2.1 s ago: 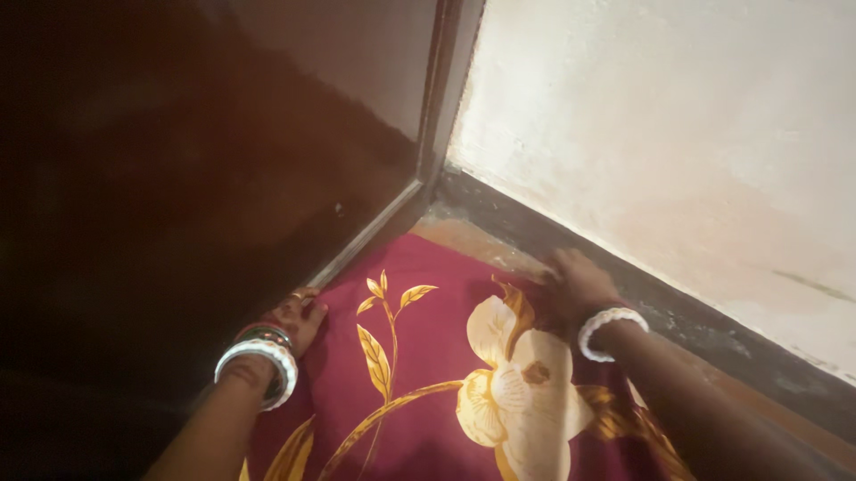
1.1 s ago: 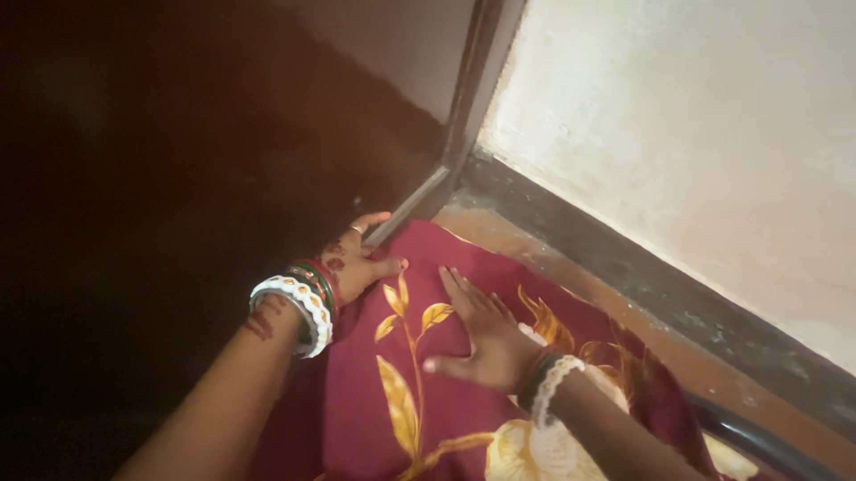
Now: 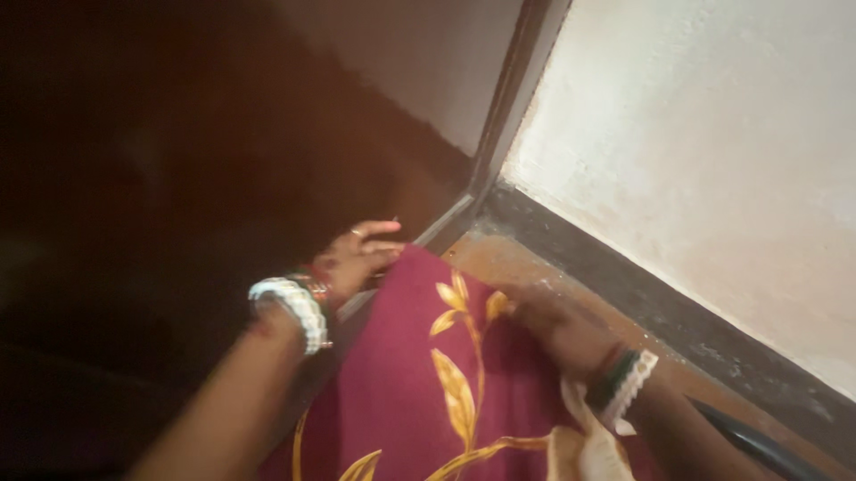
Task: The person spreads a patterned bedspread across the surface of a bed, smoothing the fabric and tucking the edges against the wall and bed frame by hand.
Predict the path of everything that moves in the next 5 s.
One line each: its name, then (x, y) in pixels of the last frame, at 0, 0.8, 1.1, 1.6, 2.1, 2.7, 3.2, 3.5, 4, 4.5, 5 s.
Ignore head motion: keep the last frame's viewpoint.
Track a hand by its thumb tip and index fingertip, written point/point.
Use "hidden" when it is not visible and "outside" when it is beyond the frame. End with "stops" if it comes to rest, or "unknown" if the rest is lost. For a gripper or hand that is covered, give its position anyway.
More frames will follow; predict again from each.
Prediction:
maroon floral bedspread: (428, 387) (447, 390) (471, 377) (441, 367) (422, 355) (422, 357) (430, 396) (465, 449) (517, 448) (509, 434) (496, 434)
left hand: (394, 256)/(395, 236) (415, 249)/(402, 239) (407, 242)/(394, 235) (379, 254)/(372, 251) (385, 257)/(377, 249) (408, 345)/(399, 297) (303, 322)/(284, 284) (461, 385)/(469, 333) (501, 409)/(506, 346) (500, 403)/(507, 346) (499, 413)/(507, 346)
right hand: (515, 303)/(493, 297) (523, 359)/(502, 345) (535, 298)/(523, 296) (524, 296)/(523, 292) (448, 261)/(456, 259) (411, 307)/(398, 264) (536, 354)/(533, 314) (594, 437)/(582, 397) (686, 433)/(693, 409) (610, 443)/(621, 397) (661, 428)/(651, 413)

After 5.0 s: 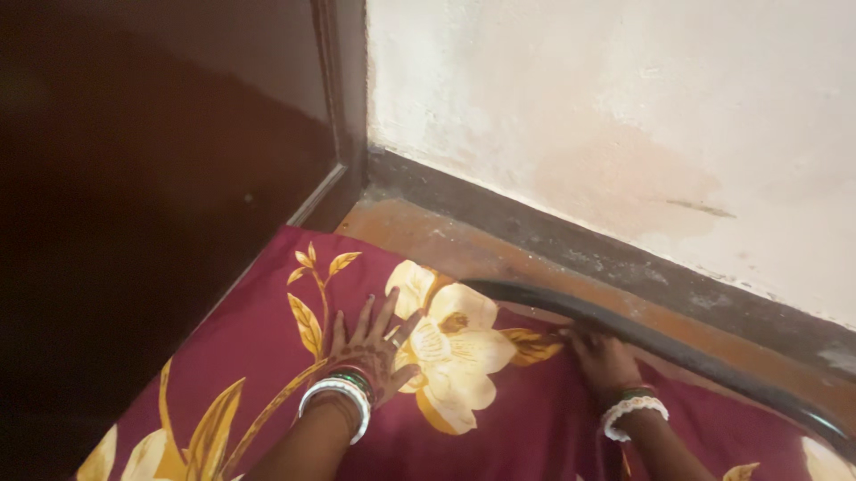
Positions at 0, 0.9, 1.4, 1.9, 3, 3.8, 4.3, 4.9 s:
maroon floral bedspread: (428, 387) (418, 340) (439, 354) (477, 381) (412, 369) (418, 349) (390, 339) (353, 317)
left hand: (419, 370)/(418, 308) (431, 288)/(434, 245) (354, 265)/(340, 227) (465, 355)/(478, 315) (512, 375)/(509, 326) (308, 260)/(282, 226) (396, 284)/(404, 253) (238, 251)/(222, 262)
right hand: (567, 339)/(559, 329) (501, 346)/(499, 315) (460, 333)/(456, 291) (597, 384)/(593, 343) (639, 384)/(652, 340) (611, 360)/(629, 332) (408, 323)/(409, 280) (369, 323)/(366, 272)

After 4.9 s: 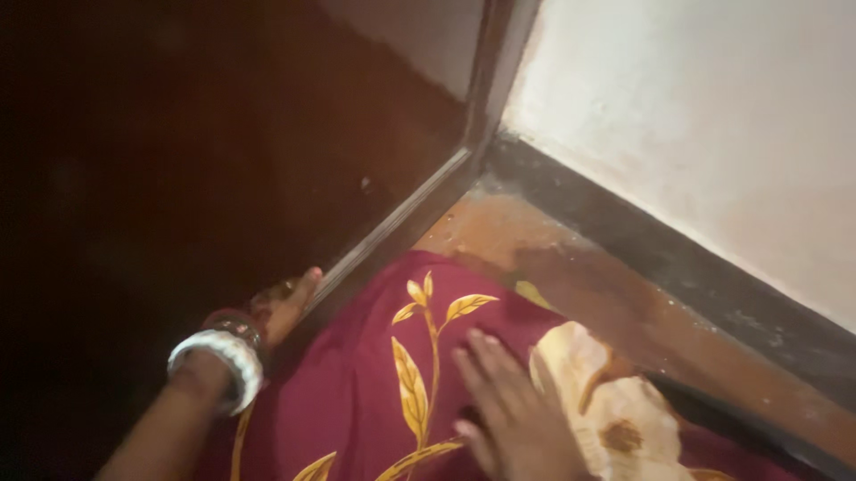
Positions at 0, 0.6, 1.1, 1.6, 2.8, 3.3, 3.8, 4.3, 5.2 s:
maroon floral bedspread: (441, 394) (419, 401) (282, 473) outside hidden outside outside outside outside
left hand: (314, 272)/(296, 276) (344, 283)/(350, 280) (269, 384)/(277, 339) outside unknown
right hand: (466, 420)/(474, 346) (439, 257)/(447, 258) (293, 327)/(282, 297) outside/(83, 441) outside outside outside outside outside

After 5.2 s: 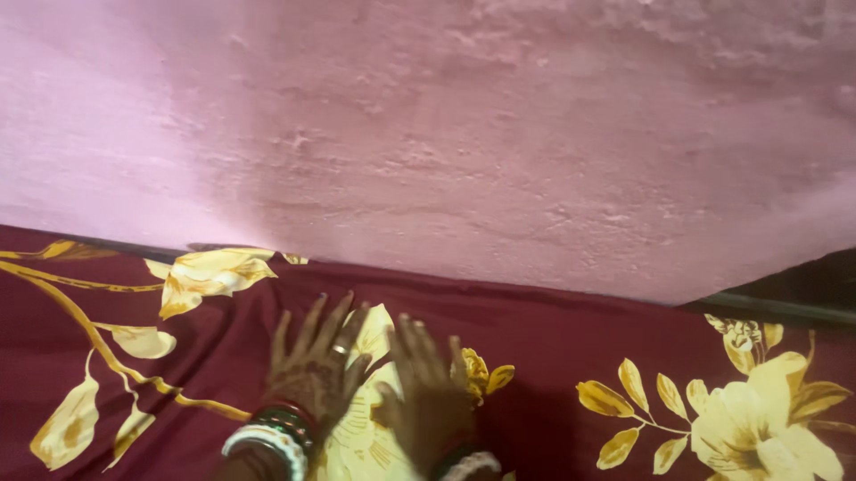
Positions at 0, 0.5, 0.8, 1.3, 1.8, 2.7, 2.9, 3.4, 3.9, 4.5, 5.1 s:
maroon floral bedspread: (374, 381) (275, 389) outside outside outside outside outside outside outside outside outside
left hand: (368, 358)/(366, 299) (258, 336)/(259, 292) (107, 322)/(121, 304) (6, 302)/outside outside outside outside outside (36, 313)/(44, 286) (58, 327)/(78, 295) (45, 295)/(38, 281)
right hand: (379, 390)/(394, 327) (333, 411)/(337, 348) (211, 440)/(194, 379) (67, 345)/(90, 299) (74, 290)/(93, 299) outside (38, 354)/(18, 305) (135, 349)/(104, 315) (198, 319)/(205, 310) (180, 308)/(187, 308) (222, 295)/(238, 300)

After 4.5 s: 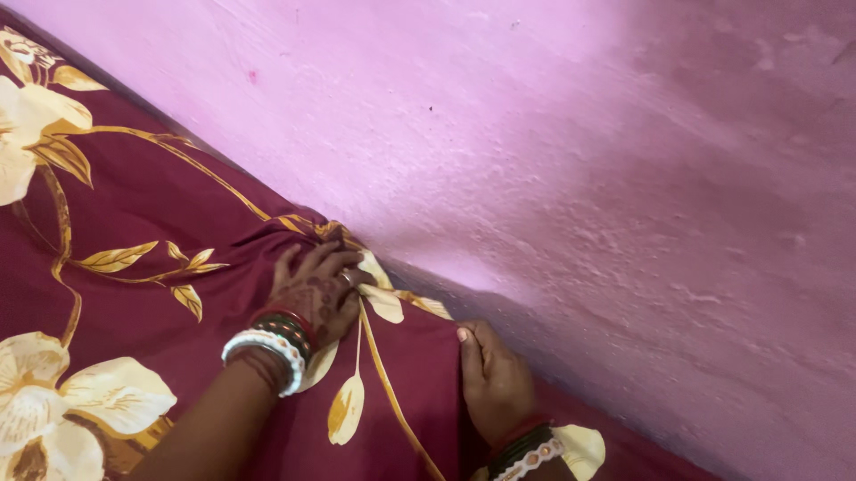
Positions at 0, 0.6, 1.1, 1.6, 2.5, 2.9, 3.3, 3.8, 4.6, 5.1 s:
maroon floral bedspread: (201, 314) (202, 326) (202, 342) (287, 402) outside outside (506, 480) (504, 464) (426, 438) (277, 375)
left hand: (356, 299)/(370, 275) (362, 270)/(351, 252) (373, 306)/(377, 285) (564, 435)/(533, 408) (593, 366)/(604, 342) (670, 473)/(646, 434) outside/(696, 473) outside/(693, 460) (605, 422)/(563, 385) (467, 319)/(435, 302)
right hand: (464, 334)/(460, 333) (475, 328)/(475, 334) (573, 430)/(569, 424) (561, 423)/(557, 418) outside outside outside outside outside/(658, 458) (491, 437)/(492, 374)

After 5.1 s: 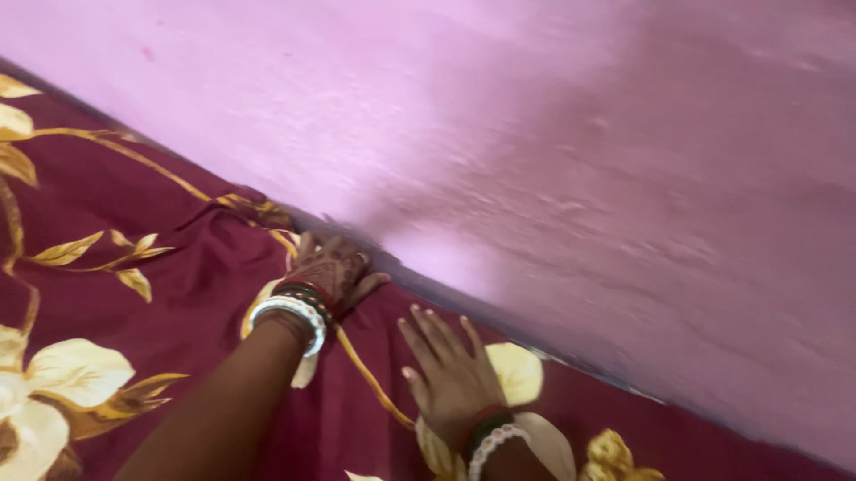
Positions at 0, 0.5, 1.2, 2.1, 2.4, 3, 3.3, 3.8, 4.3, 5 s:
maroon floral bedspread: (207, 341) (116, 317) (7, 278) outside outside outside (5, 319) (3, 307) outside (43, 337)
left hand: (388, 277)/(364, 269) (336, 254)/(329, 255) (172, 222)/(160, 201) (135, 200)/(100, 203) (117, 186)/(97, 200) (80, 150)/(44, 141) (215, 239)/(209, 222) (210, 227)/(195, 202) (233, 271)/(248, 262) (368, 345)/(363, 312)
right hand: (410, 373)/(407, 319) (399, 362)/(398, 311) (276, 287)/(275, 248) (266, 276)/(270, 253) (258, 271)/(260, 251) (229, 243)/(236, 238) (268, 235)/(264, 238) (307, 268)/(324, 271) (315, 275)/(317, 243) (487, 350)/(484, 319)

